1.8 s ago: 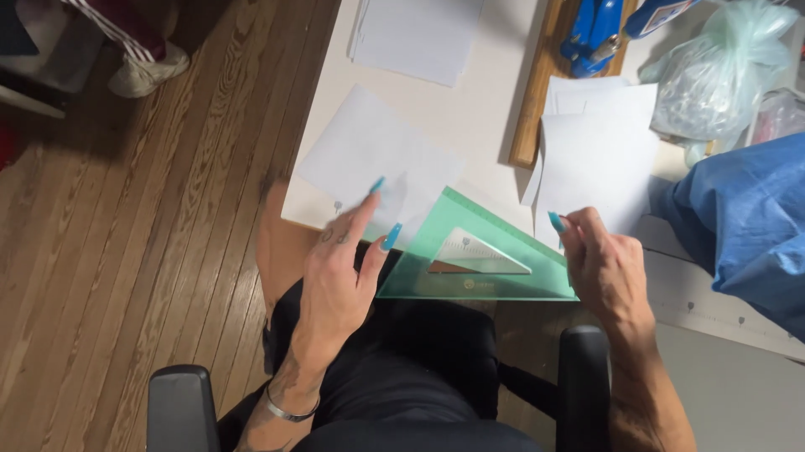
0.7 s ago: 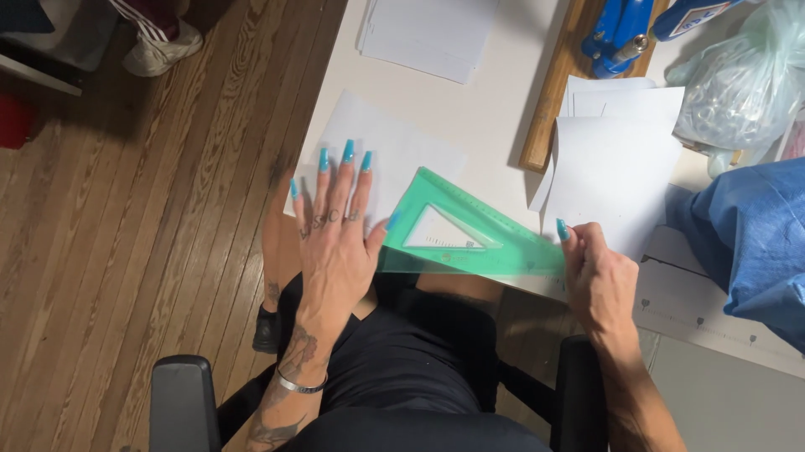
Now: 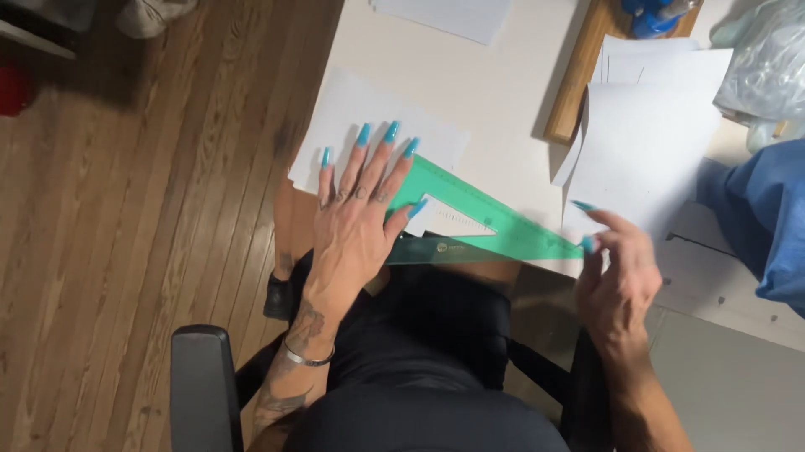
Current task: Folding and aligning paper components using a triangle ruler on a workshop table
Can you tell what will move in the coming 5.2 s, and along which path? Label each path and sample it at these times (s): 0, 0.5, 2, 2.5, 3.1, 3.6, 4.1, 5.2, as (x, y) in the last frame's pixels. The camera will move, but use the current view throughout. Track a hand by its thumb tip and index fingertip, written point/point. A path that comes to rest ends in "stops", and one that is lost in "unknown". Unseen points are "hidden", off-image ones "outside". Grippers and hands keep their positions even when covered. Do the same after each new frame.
left hand: (414, 208)/(407, 155) (393, 181)/(409, 135) (401, 189)/(407, 144) (401, 189)/(408, 141) (401, 189)/(402, 140) (443, 250)/(443, 208) (434, 266)/(436, 205) (423, 254)/(417, 203)
right hand: (597, 243)/(594, 243) (495, 258)/(501, 260) (477, 258)/(491, 252) (478, 258)/(489, 252) (478, 259)/(489, 253) (480, 261)/(491, 256) (483, 266)/(489, 258) (406, 153)/(432, 167)

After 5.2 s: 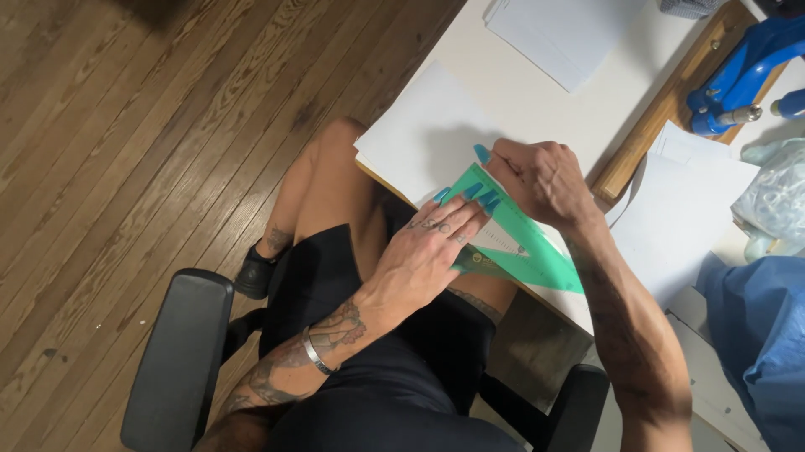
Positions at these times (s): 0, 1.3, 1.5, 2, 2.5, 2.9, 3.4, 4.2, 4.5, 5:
green transparent triangle ruler: (503, 236) (504, 235) (503, 235) (503, 242) (486, 259) (493, 248) (495, 249) stops
white paper sheet: (434, 148) (434, 148) (434, 148) (434, 148) (453, 137) (453, 134) (457, 131) stops
small red chalk piece: hidden hidden hidden (531, 138) (528, 143) (525, 143) (528, 140) (529, 141) (527, 140) (603, 98)
left hand: (467, 258)/(485, 206) (462, 267)/(488, 213) (459, 268)/(488, 213) (477, 259)/(499, 219) (467, 282)/(482, 245) (472, 274)/(493, 237) stops
right hand: (492, 157)/(512, 178) (489, 153)/(512, 178) (485, 153)/(510, 176) (539, 134)/(515, 160) (544, 137)/(528, 158) (543, 136)/(523, 160) (545, 132)/(529, 160) (544, 130)/(530, 163) (542, 131)/(529, 163) (618, 91)/(600, 127)

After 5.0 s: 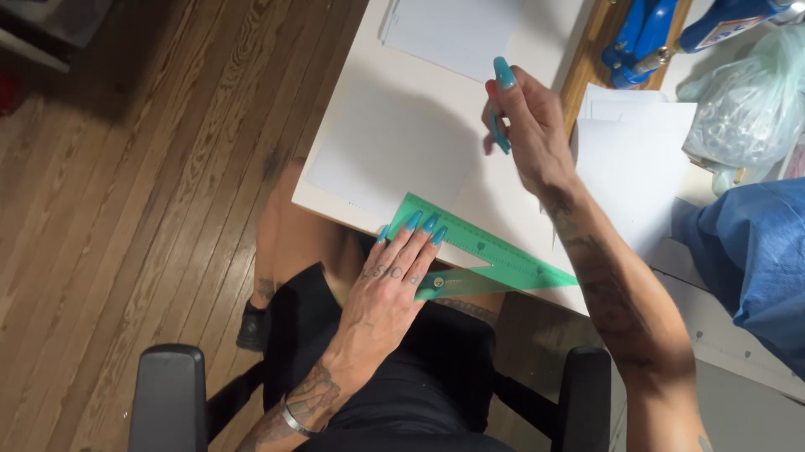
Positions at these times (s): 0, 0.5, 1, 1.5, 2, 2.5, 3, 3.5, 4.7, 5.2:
green transparent triangle ruler: (450, 255) (408, 262) (383, 275) (376, 277) (382, 280) (382, 283) (395, 298) (549, 255) (633, 244) (633, 244)
white paper sheet: (390, 148) (390, 148) (390, 148) (390, 148) (390, 148) (390, 148) (390, 148) (390, 148) (577, 164) (752, 213)
small red chalk piece: (491, 87) (410, 191) hidden hidden hidden hidden hidden hidden hidden (538, 352)
left hand: (434, 291)/(436, 240) (422, 282)/(429, 240) (415, 276)/(426, 241) (415, 275)/(424, 241) (418, 278)/(428, 241) (418, 276)/(427, 243) (416, 283)/(432, 246) (350, 187)/(284, 132) (533, 161)/(520, 133) (497, 20)/outside
right hand: (500, 77)/(500, 113) (413, 179)/(439, 197) (405, 183)/(441, 202) (406, 185)/(439, 203) (407, 184)/(438, 204) (419, 186)/(443, 204) (560, 231)/(566, 240) (640, 304)/(612, 329) (713, 382)/(677, 363) (553, 351)/(530, 351)

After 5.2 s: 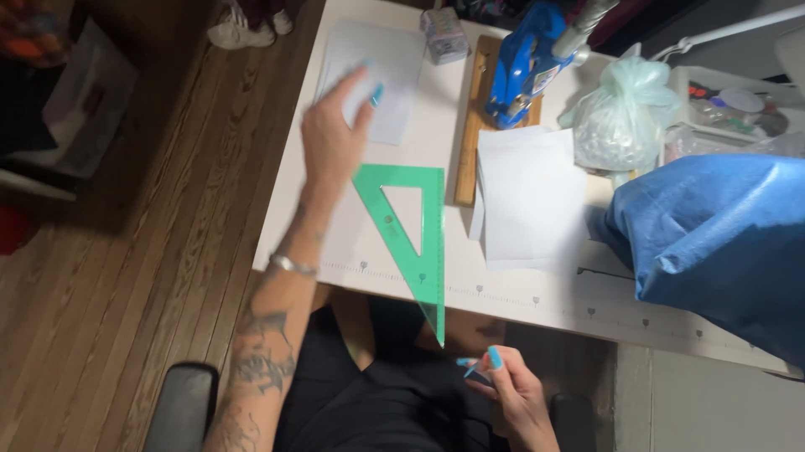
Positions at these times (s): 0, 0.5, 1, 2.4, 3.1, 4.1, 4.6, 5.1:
green transparent triangle ruler: (409, 226) (401, 215) (403, 226) (503, 201) stops
white paper sheet: (374, 83) (370, 88) (367, 86) (336, 222) (406, 331) (358, 295) (389, 352) (375, 348)
small red chalk piece: (485, 365) (457, 364) (426, 363) (558, 319) (424, 254) stops
left hand: (370, 108)/(370, 70) (393, 115)/(380, 66) (388, 110)/(376, 68) (318, 240)/(308, 237) (358, 325)/(360, 299) (325, 307)/(328, 279) (367, 319)/(385, 298) (352, 308)/(355, 340)
right hand: (496, 360)/(479, 365) (423, 342)/(414, 361) (431, 354)/(414, 354) (561, 317)/(547, 327) (458, 257)/(452, 241) (350, 351)/(357, 318) (395, 299)/(386, 288) (397, 300)/(390, 286)

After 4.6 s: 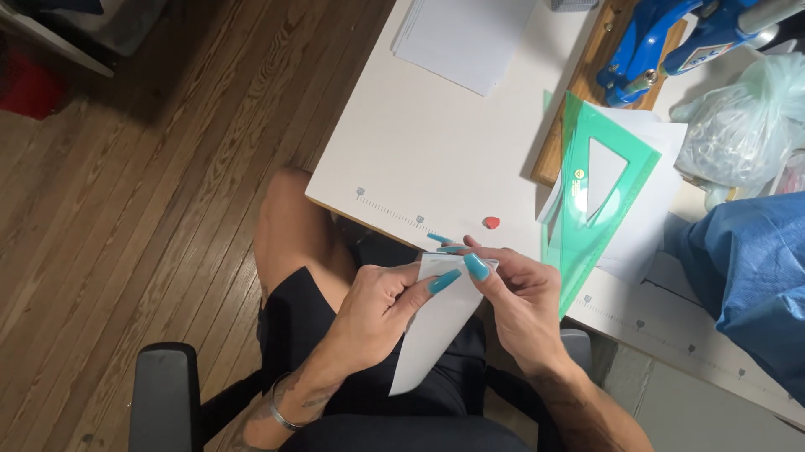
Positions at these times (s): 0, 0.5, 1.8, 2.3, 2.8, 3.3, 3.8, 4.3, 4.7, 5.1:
white paper sheet: (436, 314) (425, 305) (435, 307) (424, 313) (420, 319) (360, 293) (387, 321) (401, 330) stops
small red chalk piece: (491, 222) (491, 222) (491, 222) (491, 222) (491, 222) (496, 221) (493, 280) (501, 267) (496, 282) (504, 262)
left hand: (442, 280)/(461, 262) (426, 264)/(418, 296) (450, 266)/(464, 281) (442, 266)/(426, 303) (439, 260)/(415, 304) (386, 234)/(382, 257) (426, 262)/(425, 285) (445, 273)/(441, 297) (447, 271)/(447, 296) (450, 277)/(450, 302)
right hand: (474, 266)/(462, 250) (475, 267)/(467, 249) (477, 268)/(475, 254) (468, 269)/(465, 254) (470, 262)/(465, 257) (486, 222)/(521, 214) (499, 285)/(486, 277) (509, 282)/(499, 270) (504, 283)/(496, 275) (508, 276)/(501, 270)

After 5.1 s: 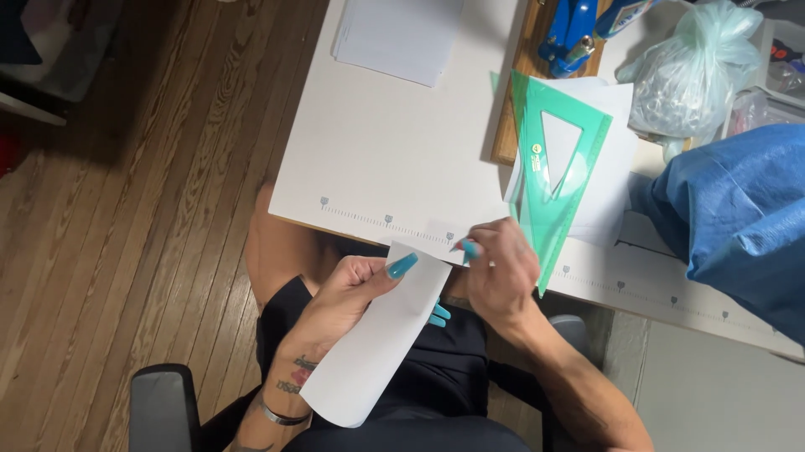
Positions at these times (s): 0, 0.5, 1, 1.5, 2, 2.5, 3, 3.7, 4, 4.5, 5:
green transparent triangle ruler: (555, 159) (555, 159) (555, 159) (555, 159) (545, 142) (469, 215) (401, 254) (401, 251) (403, 248) stops
white paper sheet: (376, 334) (387, 169) (399, 139) (394, 152) (389, 156) (371, 143) (376, 131) stops
small red chalk piece: (462, 245) (513, 234) (534, 223) hidden hidden hidden hidden hidden hidden hidden hidden
left hand: (409, 270)/(413, 294) (346, 159)/(361, 152) (380, 200)/(371, 161) (364, 186)/(376, 157) (376, 201)/(389, 172) (306, 154)/(339, 128) (383, 311)/(394, 253) (380, 284)/(397, 247) (379, 276)/(398, 240) (384, 271)/(398, 238) (383, 269)/(400, 238)
right hand: (463, 258)/(460, 254) (530, 237)/(502, 236) (553, 227)/(522, 225) (589, 271)/(575, 262) (559, 250)/(541, 260) (586, 288)/(575, 295) (513, 271)/(512, 285) (522, 230)/(518, 223) (437, 190)/(443, 199) (453, 182)/(458, 198) (460, 185)/(463, 201)

